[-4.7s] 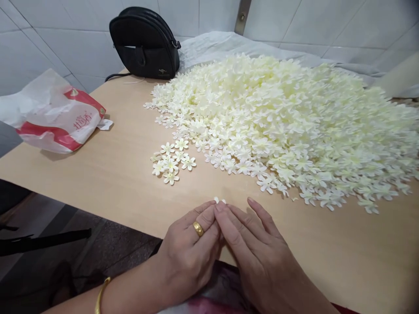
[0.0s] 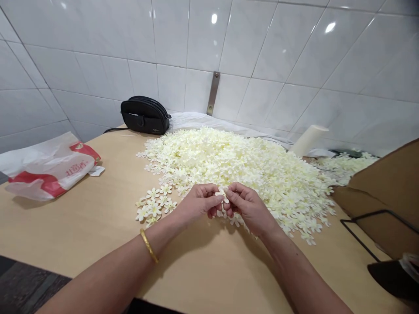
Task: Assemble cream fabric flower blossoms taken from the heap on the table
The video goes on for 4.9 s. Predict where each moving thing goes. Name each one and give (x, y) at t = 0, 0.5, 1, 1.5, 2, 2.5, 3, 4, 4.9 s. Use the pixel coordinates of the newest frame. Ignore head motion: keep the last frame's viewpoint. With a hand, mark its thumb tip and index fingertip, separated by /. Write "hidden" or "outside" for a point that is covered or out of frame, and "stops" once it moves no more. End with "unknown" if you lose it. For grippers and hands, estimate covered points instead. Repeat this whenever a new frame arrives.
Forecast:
cream fabric flower blossom: (223, 195) (226, 199) (226, 195) (219, 200) (221, 193) (209, 188) (220, 192) (221, 200) (217, 199)
left hand: (227, 195)/(224, 204) (226, 199)/(221, 202) (226, 194)/(220, 199) (217, 196)/(215, 204) (225, 197)/(222, 192) (213, 191)/(210, 192) (223, 196)/(221, 194) (222, 195)/(220, 200) (218, 187)/(213, 200)
right hand: (226, 191)/(228, 198) (229, 201)/(229, 201) (230, 198)/(231, 199) (219, 195)/(223, 196) (224, 196)/(222, 200) (216, 207)/(208, 185) (221, 198)/(212, 189) (216, 203)/(224, 214) (225, 196)/(218, 189)

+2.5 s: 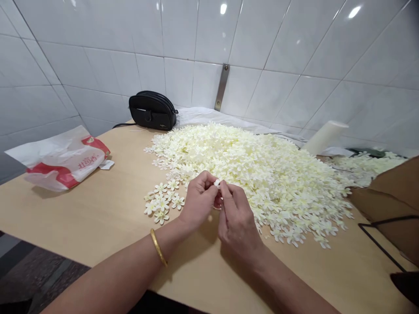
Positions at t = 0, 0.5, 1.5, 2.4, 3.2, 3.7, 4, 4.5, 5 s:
cream fabric flower blossom: (217, 184) (230, 189) (230, 197) (226, 195) (227, 189) (226, 191) (230, 189) stops
left hand: (222, 187)/(219, 189) (233, 192)/(230, 191) (231, 191)/(228, 197) (227, 184)/(221, 196) (226, 181)/(222, 192) (226, 180)/(225, 204) (229, 186)/(229, 197) (235, 194)/(228, 201) (226, 195)/(223, 199)
right hand: (224, 204)/(217, 181) (230, 194)/(221, 185) (224, 199)/(233, 211) (235, 192)/(227, 185) (238, 192)/(230, 176) (233, 192)/(224, 190) (237, 189)/(227, 187) (234, 190)/(231, 199) (241, 191)/(231, 183)

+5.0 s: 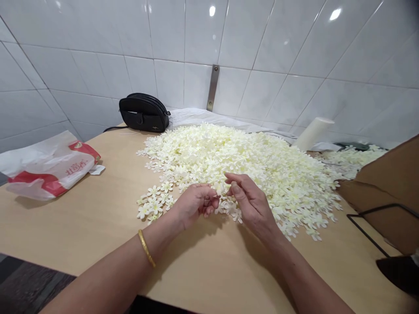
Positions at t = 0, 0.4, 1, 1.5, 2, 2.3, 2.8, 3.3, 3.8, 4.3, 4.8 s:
cream fabric flower blossom: (222, 189) (220, 197) (225, 198) (220, 189) (217, 193) (219, 194) (218, 192) (215, 186) (219, 192) (224, 194) (218, 193)
left hand: (219, 195)/(215, 198) (217, 195)/(219, 199) (227, 200)/(228, 195) (221, 192)/(216, 192) (223, 194)/(216, 195) (224, 194)/(219, 197) (218, 190)/(220, 195) (217, 185)/(214, 192) (220, 185)/(219, 194) (223, 192)/(217, 196) (217, 190)/(212, 189)
right hand: (232, 190)/(223, 182) (224, 201)/(222, 201) (227, 189)/(230, 201) (226, 195)/(226, 193) (224, 196)/(223, 195) (224, 196)/(222, 195) (227, 200)/(219, 204) (224, 196)/(217, 188) (229, 200)/(221, 204) (229, 190)/(229, 200) (232, 190)/(231, 200)

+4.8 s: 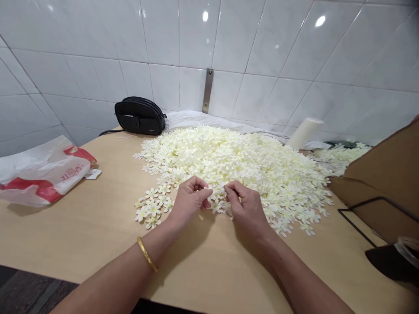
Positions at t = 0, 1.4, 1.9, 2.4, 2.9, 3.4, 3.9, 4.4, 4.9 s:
cream fabric flower blossom: (215, 193) (217, 194) (215, 191) (212, 189) (223, 144) (234, 179) (223, 181) stops
left hand: (214, 190)/(209, 189) (219, 191)/(215, 195) (214, 190)/(210, 194) (213, 184)/(207, 191) (227, 141)/(220, 144) (234, 178)/(230, 172) (222, 177)/(223, 175) (226, 185)/(222, 175) (223, 185)/(220, 177)
right hand: (228, 190)/(228, 199) (225, 196)/(223, 204) (231, 189)/(229, 199) (248, 148)/(244, 152) (256, 161)/(250, 166) (248, 176)/(242, 175) (234, 190)/(224, 189) stops

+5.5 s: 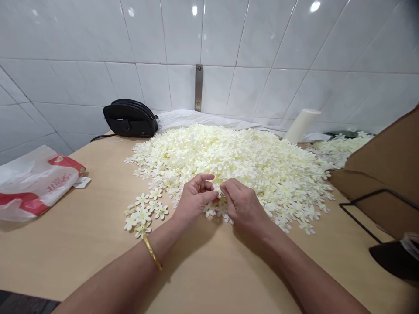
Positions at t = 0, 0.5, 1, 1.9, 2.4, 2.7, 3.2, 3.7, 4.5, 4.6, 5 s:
cream fabric flower blossom: (218, 188) (219, 186) (223, 186) (203, 189) (199, 178) (203, 182) (209, 186) (216, 186) (220, 191) (220, 190) (217, 191)
left hand: (220, 194)/(216, 179) (214, 190)/(216, 182) (222, 189)/(223, 191) (205, 186)/(202, 179) (200, 179)/(199, 174) (204, 181)/(199, 174) (212, 185)/(207, 186) (215, 184)/(215, 187) (222, 192)/(216, 192) (223, 193)/(216, 193) (221, 195)/(214, 194)
right hand: (228, 194)/(223, 199) (226, 186)/(223, 194) (228, 184)/(224, 190) (235, 145)/(230, 149) (232, 147)/(235, 155) (233, 143)/(231, 147) (223, 183)/(216, 180) (228, 194)/(218, 195) (226, 190)/(221, 197) stops

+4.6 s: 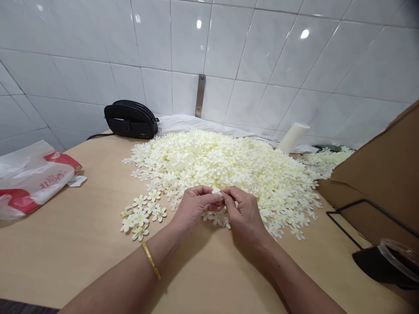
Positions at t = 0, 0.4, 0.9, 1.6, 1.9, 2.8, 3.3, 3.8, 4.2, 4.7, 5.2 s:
cream fabric flower blossom: (219, 194) (216, 194) (213, 190) (210, 187) (215, 190) (204, 184) (218, 191) (223, 197) (221, 196) (215, 193) (208, 191)
left hand: (223, 197)/(216, 196) (221, 198)/(215, 197) (215, 190)/(207, 189) (214, 188)/(209, 189) (216, 191)/(212, 191) (206, 184)/(201, 187) (218, 191)/(219, 197) (223, 194)/(222, 203) (221, 195)/(216, 199) (215, 189)/(210, 196) (208, 187)/(204, 191)
right hand: (226, 195)/(220, 201) (223, 195)/(218, 202) (242, 177)/(238, 182) (225, 187)/(219, 184) (223, 190)/(217, 194) (235, 156)/(229, 154) (227, 199)/(218, 201) (232, 203)/(229, 214) (244, 188)/(240, 194) (236, 143)/(233, 151) (230, 167)/(224, 167)

